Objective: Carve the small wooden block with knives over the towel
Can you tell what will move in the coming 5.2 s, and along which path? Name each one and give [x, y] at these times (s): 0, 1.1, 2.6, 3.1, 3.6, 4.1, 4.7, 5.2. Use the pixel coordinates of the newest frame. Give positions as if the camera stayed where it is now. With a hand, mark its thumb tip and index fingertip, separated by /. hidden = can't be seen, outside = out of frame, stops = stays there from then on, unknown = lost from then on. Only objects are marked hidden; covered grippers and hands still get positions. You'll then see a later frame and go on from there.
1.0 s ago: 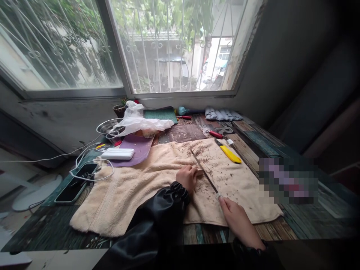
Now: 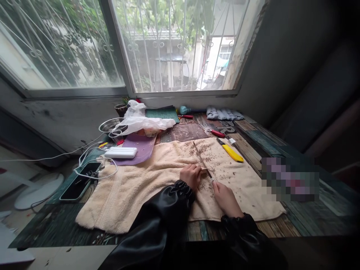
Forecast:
thin saw blade with white wrapped handle: [210, 175] [213, 181] [211, 176] [212, 178] [214, 181] [213, 180] [209, 174] [209, 175]

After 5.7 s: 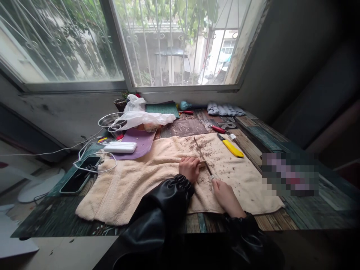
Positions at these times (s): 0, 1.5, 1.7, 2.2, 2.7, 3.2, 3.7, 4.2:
right hand: [214, 180]/[212, 188] [214, 184]/[211, 192] [213, 182]/[211, 190] [213, 184]/[211, 192] [215, 188]/[212, 196] [214, 182]/[213, 192] stops

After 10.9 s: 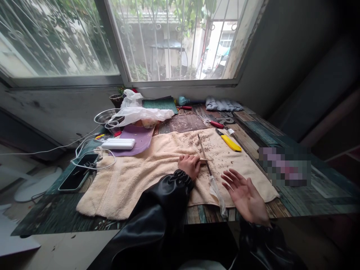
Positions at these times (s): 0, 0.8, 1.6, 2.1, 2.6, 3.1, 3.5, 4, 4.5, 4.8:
right hand: [247, 178]/[232, 174] [216, 185]/[215, 185] [222, 188]/[220, 191] [228, 190]/[227, 192] [239, 159]/[242, 164] [221, 184]/[223, 182] [220, 186]/[220, 187] [217, 183]/[216, 187] [213, 177]/[212, 183] [215, 177]/[215, 186]

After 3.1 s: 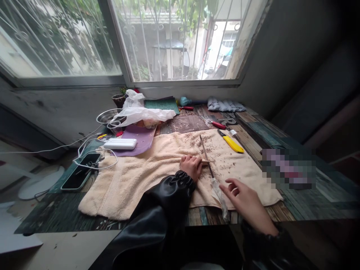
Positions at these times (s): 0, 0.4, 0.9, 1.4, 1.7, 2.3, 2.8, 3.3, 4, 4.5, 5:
thin saw blade with white wrapped handle: [212, 175] [214, 173] [215, 174] [212, 169] [214, 171] [215, 176] [212, 168] stops
right hand: [223, 186]/[225, 184] [222, 188]/[222, 189] [219, 185]/[218, 188] [215, 179]/[214, 184] [217, 179]/[216, 188] [218, 182]/[215, 191] [221, 176]/[215, 184] [219, 180]/[216, 181] [228, 182]/[226, 187] [227, 185]/[230, 183] [234, 181]/[238, 176]

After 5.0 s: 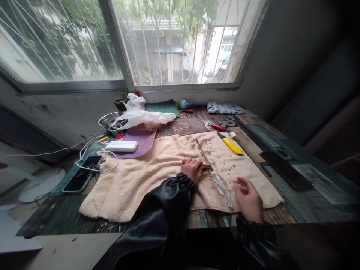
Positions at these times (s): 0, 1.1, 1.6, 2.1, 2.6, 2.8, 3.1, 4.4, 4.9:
right hand: [234, 183]/[238, 179] [230, 187]/[229, 186] [240, 185]/[240, 184] [230, 181]/[228, 174] [223, 183]/[222, 181] [222, 183]/[221, 181] [224, 182]/[225, 182] [235, 179]/[233, 179] [230, 185]/[229, 183]

